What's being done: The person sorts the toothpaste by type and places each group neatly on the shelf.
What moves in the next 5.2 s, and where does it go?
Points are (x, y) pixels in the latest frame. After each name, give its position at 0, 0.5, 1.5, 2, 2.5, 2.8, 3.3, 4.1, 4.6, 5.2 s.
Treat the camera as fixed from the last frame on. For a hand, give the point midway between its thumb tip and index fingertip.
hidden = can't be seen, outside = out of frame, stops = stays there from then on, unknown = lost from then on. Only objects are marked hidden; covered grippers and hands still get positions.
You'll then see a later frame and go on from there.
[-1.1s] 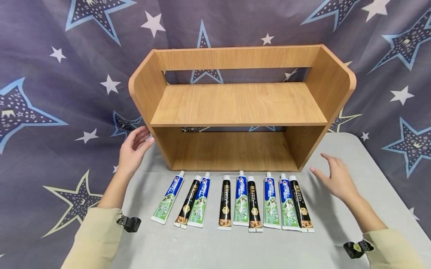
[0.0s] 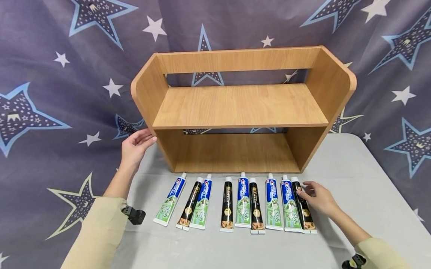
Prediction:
black toothpaste tube: (303, 205) (303, 205) (302, 206) (306, 205) (307, 204) (308, 199) (304, 192) (305, 173) (318, 163) (309, 142)
right hand: (295, 187) (296, 193) (294, 199) (298, 199) (299, 198) (298, 194) (295, 186) (298, 166) (307, 153) (300, 132)

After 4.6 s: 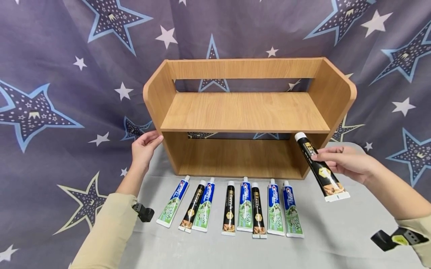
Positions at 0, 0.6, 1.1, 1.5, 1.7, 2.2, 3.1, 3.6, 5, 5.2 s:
black toothpaste tube: (321, 167) (312, 145) (300, 124) (293, 110) (291, 108) (290, 108) (294, 110) stops
right hand: (310, 157) (303, 137) (296, 116) (288, 104) (283, 102) (280, 103) (289, 104) (289, 104) (285, 195) (286, 198)

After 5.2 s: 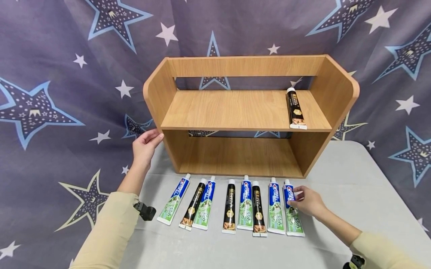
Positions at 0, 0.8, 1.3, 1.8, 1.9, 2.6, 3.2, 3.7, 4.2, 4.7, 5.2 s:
blue and green toothpaste tube: (292, 208) (291, 207) (291, 206) (293, 195) (291, 190) (283, 173) (279, 155) stops
right hand: (287, 197) (287, 205) (285, 203) (286, 193) (284, 188) (276, 172) (280, 154) (278, 152) (275, 154) (278, 154) (276, 162)

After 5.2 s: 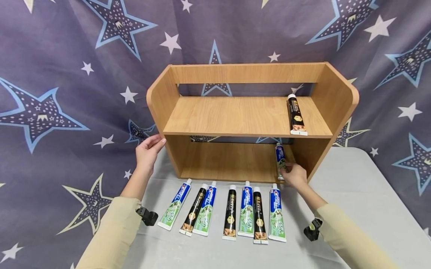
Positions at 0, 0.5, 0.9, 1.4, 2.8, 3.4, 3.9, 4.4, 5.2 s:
blue and green toothpaste tube: (276, 213) (276, 213) (276, 213) (275, 212) (273, 209) (274, 202) (272, 189) (270, 173) (269, 162)
right hand: (278, 168) (276, 188) (275, 199) (272, 204) (268, 204) (269, 196) (268, 184) (265, 169) (269, 157)

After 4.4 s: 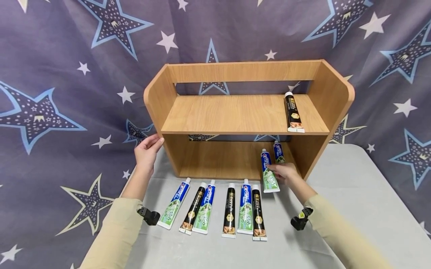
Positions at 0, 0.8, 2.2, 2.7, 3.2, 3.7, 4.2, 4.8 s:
blue and green toothpaste tube: (268, 171) (267, 159) stops
right hand: (264, 167) (267, 155) (262, 155) (263, 157) (263, 176) (257, 198) (254, 203) (253, 204)

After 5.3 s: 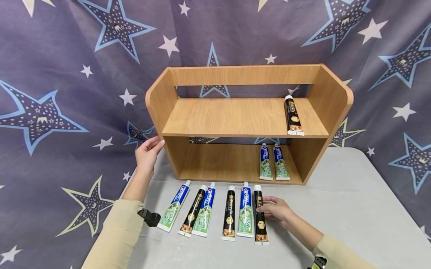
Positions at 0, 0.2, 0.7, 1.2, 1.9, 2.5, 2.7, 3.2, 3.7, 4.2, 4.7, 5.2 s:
black toothpaste tube: (260, 215) (260, 215) (260, 216) (262, 207) (263, 193) (263, 182) (265, 175) (269, 145) (274, 111) (272, 111) (270, 114) (270, 114)
right hand: (254, 205) (254, 206) (254, 207) (257, 198) (259, 181) (258, 168) (259, 161) (261, 133) (269, 103) stops

